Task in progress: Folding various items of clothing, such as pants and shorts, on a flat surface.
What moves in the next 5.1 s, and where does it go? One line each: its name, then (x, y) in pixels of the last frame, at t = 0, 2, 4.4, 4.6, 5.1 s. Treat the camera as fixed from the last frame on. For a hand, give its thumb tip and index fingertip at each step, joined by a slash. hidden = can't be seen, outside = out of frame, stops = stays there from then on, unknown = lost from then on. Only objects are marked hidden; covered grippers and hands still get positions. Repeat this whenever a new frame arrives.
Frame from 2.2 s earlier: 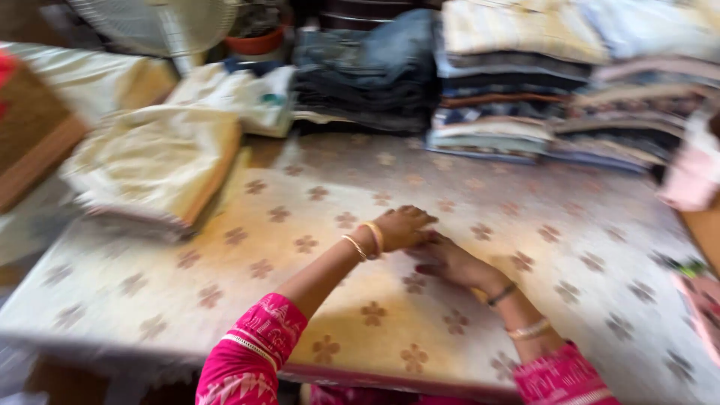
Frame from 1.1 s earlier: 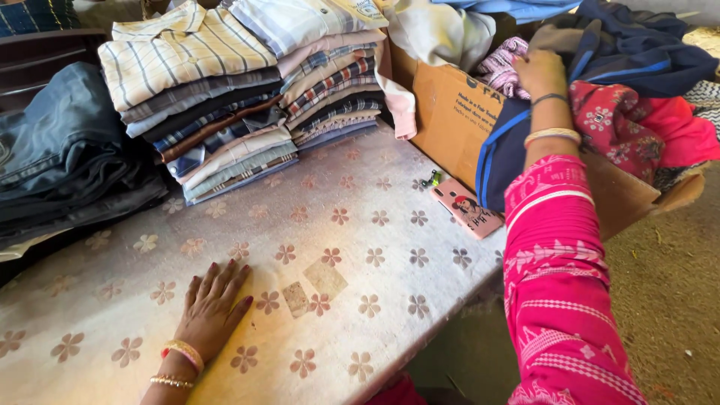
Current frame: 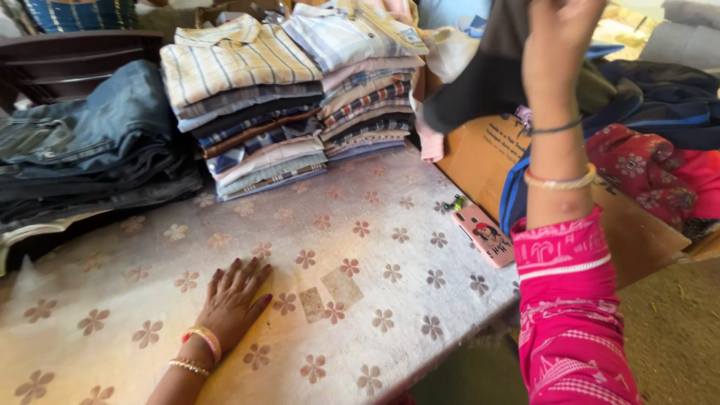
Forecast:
navy track pants with blue stripes: (641, 113) (641, 113) hidden (660, 191) (485, 253)
black and grey garment: (495, 68) (527, 171) (697, 114) stops
left hand: (268, 297)/(266, 263) (186, 361)/(193, 364) (206, 349)/(212, 349) (244, 347)/(245, 339) (409, 295)/(422, 264)
right hand: (529, 2)/outside (420, 232)/(422, 215) unknown

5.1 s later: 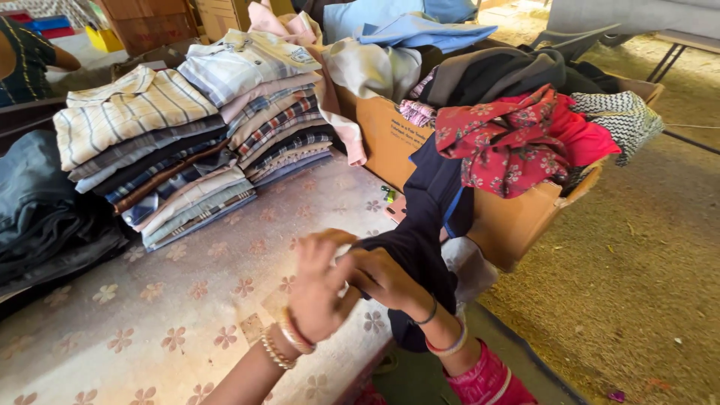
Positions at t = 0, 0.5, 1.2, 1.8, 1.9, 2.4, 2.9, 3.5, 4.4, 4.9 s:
navy track pants with blue stripes: (422, 231) (424, 228) (165, 346) (109, 388) (137, 373) (218, 349) (240, 352) outside (191, 395) outside
red floral garment: (501, 144) (501, 144) (526, 115) hidden hidden hidden hidden hidden hidden hidden
left hand: (357, 286)/(359, 255) (373, 292)/(383, 259) (38, 309)/(35, 288) outside outside (13, 326)/outside outside outside outside outside
right hand: (341, 279)/(347, 278) (394, 276)/(401, 281) (578, 114)/(578, 82) (280, 362)/(251, 318) (274, 354)/(254, 324) (346, 193)/(348, 190) (328, 351)/(311, 322) (441, 232)/(443, 230) (263, 343)/(232, 324) (280, 336)/(276, 326)

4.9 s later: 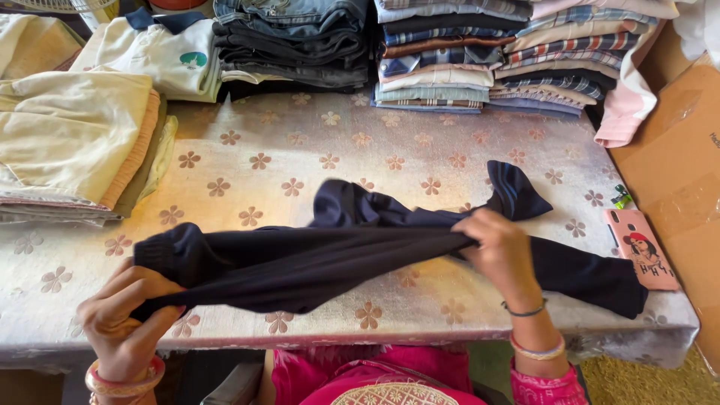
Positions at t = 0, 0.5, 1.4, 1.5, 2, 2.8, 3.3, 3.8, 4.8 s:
navy track pants with blue stripes: (343, 247) (367, 169) (354, 236) (355, 237) (379, 232) (332, 226) (338, 236) (337, 233) (330, 231)
left hand: (175, 310)/(178, 291) (232, 98)/(222, 84) (205, 194)/(194, 198) (224, 191)/(203, 191) (255, 195)/(248, 180) (270, 181)/(259, 166) (375, 200)/(364, 193) (290, 168)/(290, 152) (371, 193)/(372, 160)
right hand: (450, 243)/(455, 233) (528, 139)/(523, 124) (518, 227)/(520, 220) (503, 224)/(515, 204) (618, 228)/(621, 233) (501, 241)/(506, 219) (533, 227)/(538, 207) (549, 201)/(551, 192) (560, 146)/(561, 139)

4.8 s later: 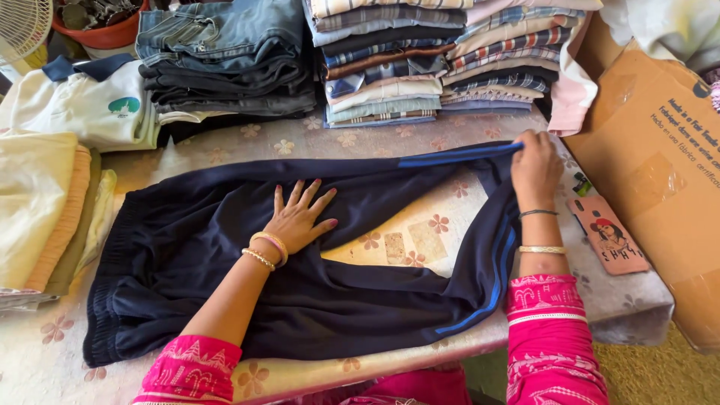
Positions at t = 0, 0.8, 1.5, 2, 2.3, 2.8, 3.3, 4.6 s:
navy track pants with blue stripes: (298, 270) (300, 257) (298, 258) (290, 242) (286, 249) (286, 258) (324, 239) (312, 243)
left hand: (336, 223)/(333, 189) (302, 196)/(292, 168) (279, 186)/(260, 159) (239, 183)/(221, 155) (187, 183)/(166, 167) (156, 198)/(117, 189) (156, 195)/(129, 182) (193, 236)/(163, 232)
right hand: (518, 150)/(517, 143) (534, 155)/(551, 152) (533, 150)/(540, 138) (438, 192)/(439, 168) (417, 198)/(422, 194) (361, 299)/(350, 281) (397, 214)/(389, 196) (375, 250)/(371, 233)

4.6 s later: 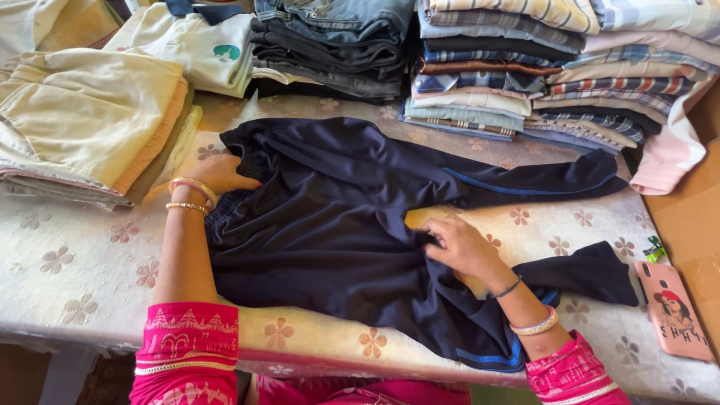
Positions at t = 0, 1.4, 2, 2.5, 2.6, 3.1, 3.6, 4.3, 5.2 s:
navy track pants with blue stripes: (366, 225) (360, 230) (383, 236) (384, 237) (387, 237) (358, 278) (390, 235) (394, 220) (366, 219)
left hand: (259, 186)/(232, 176) (209, 289)/(218, 250) (188, 256)/(196, 242) (186, 265)/(195, 239) (180, 257)/(189, 237) (118, 295)/(106, 286) (197, 152)/(195, 150) (248, 197)/(241, 179) (323, 163)/(328, 153)
right hand: (428, 249)/(427, 232) (495, 307)/(494, 272) (552, 356)/(565, 322) (551, 345)/(541, 328) (574, 342)/(568, 326) outside (608, 195)/(613, 193) (520, 192)/(530, 181) (557, 199)/(563, 194)

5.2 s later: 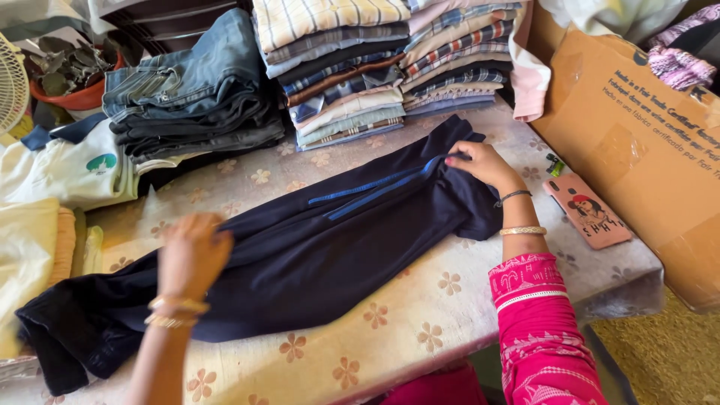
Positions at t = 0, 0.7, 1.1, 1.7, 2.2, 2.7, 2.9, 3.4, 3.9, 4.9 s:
navy track pants with blue stripes: (298, 259) (306, 258) (305, 259) (298, 253) (287, 255) (285, 258) (281, 261) (270, 261) stops
left hand: (220, 232)/(220, 221) (331, 178)/(323, 175) (337, 218)/(328, 216) (301, 176)/(308, 165) (364, 212)/(364, 204) (352, 222)/(355, 210) (300, 208)/(302, 206) (399, 225)/(394, 207) (397, 220)/(395, 208) (389, 214)/(386, 211)
right hand: (448, 164)/(452, 158) (489, 146)/(487, 143) (432, 163)/(432, 136) (457, 135)/(455, 128) (486, 141)/(478, 129) (477, 153)/(480, 147) (471, 153)/(470, 159) (459, 150)/(464, 142) (445, 193)/(440, 185) (446, 185)/(447, 178)

